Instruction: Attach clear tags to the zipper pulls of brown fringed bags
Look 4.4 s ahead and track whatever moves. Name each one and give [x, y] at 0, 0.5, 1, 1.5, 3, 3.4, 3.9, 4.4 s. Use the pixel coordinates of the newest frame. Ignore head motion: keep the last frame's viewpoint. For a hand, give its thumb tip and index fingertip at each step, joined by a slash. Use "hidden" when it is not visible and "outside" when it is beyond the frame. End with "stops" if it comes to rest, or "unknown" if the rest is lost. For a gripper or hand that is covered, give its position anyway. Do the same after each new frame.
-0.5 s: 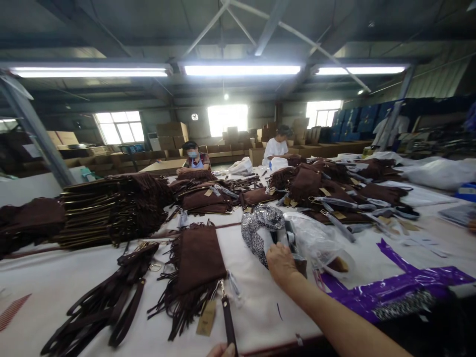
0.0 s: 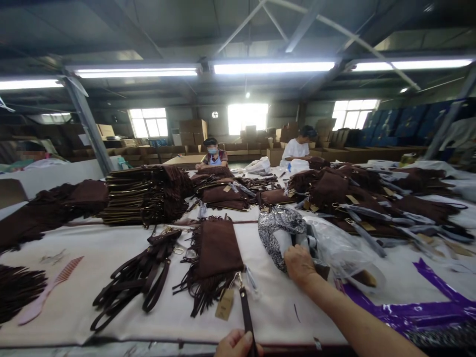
brown fringed bag with wrist strap: hidden hidden [218, 250] [216, 252] [214, 257] stops
clear plastic sleeve: hidden hidden [255, 327] [267, 351] outside outside outside outside
right hand: [290, 257]/[288, 262] [289, 344]/[284, 353] [260, 299]/[262, 313] [255, 323]/[266, 336] outside [248, 323]/[256, 344] [254, 355]/[253, 334] [239, 307]/[247, 330]

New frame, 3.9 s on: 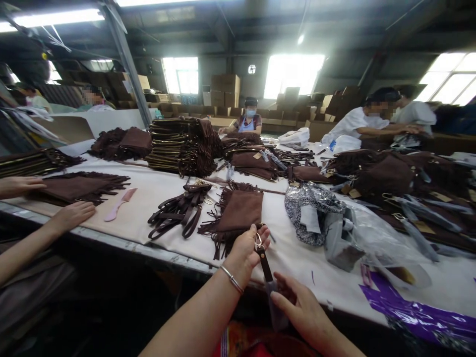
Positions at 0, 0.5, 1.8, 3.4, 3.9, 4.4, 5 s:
brown fringed bag with wrist strap: [241, 211] [239, 214] [240, 215] [240, 216] [241, 215] [241, 218] [236, 220]
clear plastic sleeve: [276, 305] [283, 306] [252, 299] [240, 264] [242, 261] [235, 303] [224, 330]
left hand: [255, 225]/[260, 228] [254, 228]/[260, 231] [255, 252]/[254, 254] [246, 254]/[247, 269] [248, 254]/[248, 269] [245, 256]/[247, 268] [242, 263]/[249, 267]
right hand: [273, 292]/[271, 278] [264, 256]/[267, 274] [254, 283]/[248, 300] [366, 236]/[363, 236] unknown

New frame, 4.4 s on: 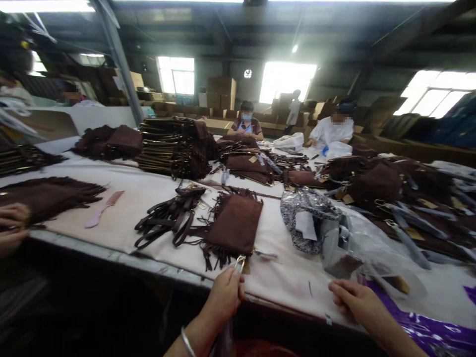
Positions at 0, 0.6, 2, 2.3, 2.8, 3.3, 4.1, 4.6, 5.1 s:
clear plastic sleeve: [229, 322] [216, 356] [229, 345] [227, 346] [228, 344] [248, 344] [275, 338] [281, 341] [277, 352]
left hand: [240, 267]/[242, 280] [237, 275]/[244, 280] [239, 276]/[239, 281] [239, 276]/[238, 280] [242, 279]/[244, 285] [250, 280]/[246, 265] [251, 291]/[252, 294] [245, 283]/[244, 292] [251, 292]/[255, 304]
right hand: [325, 282]/[330, 293] [237, 271]/[243, 283] [246, 284]/[246, 295] [242, 285]/[246, 292] [247, 283]/[245, 278] [250, 280]/[252, 290] [253, 287]/[251, 295] [253, 295]/[259, 299] [251, 294]/[253, 299]

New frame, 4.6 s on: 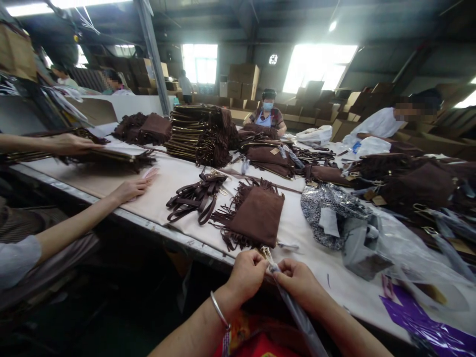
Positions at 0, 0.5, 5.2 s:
left hand: [266, 262]/[265, 269] [274, 269]/[277, 280] [258, 224]/[256, 232]

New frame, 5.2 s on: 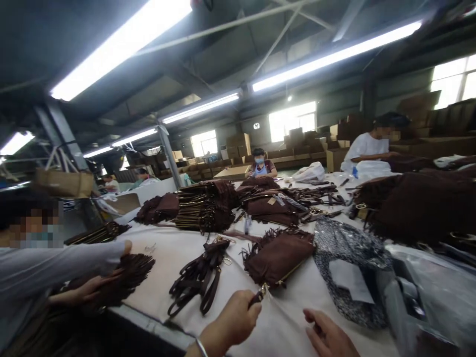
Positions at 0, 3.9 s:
brown fringed bag with wrist strap: [279, 258] [271, 284]
left hand: [258, 306]/[259, 318] outside

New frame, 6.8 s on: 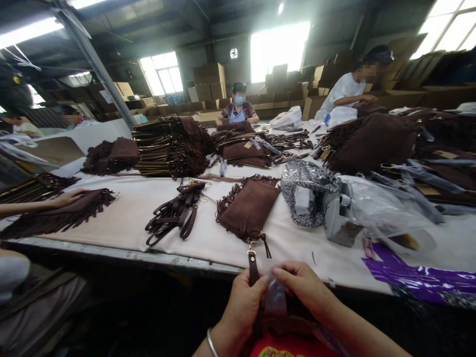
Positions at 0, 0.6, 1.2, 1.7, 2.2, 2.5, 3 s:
clear plastic sleeve: [275, 296] [287, 294] [284, 305] [279, 297] [297, 316] [299, 309] [276, 289]
left hand: [271, 276]/[267, 281] [264, 289]/[266, 288] [263, 267]/[264, 266] [273, 283]/[273, 281] [257, 230]/[258, 233] [260, 229]/[260, 234] [259, 230]/[262, 236]
right hand: [272, 269]/[274, 281] [281, 284]/[289, 294] [276, 292]/[280, 301] [272, 292]/[271, 295] [286, 300]/[296, 317] [276, 265]/[279, 281] [259, 250]/[260, 260]

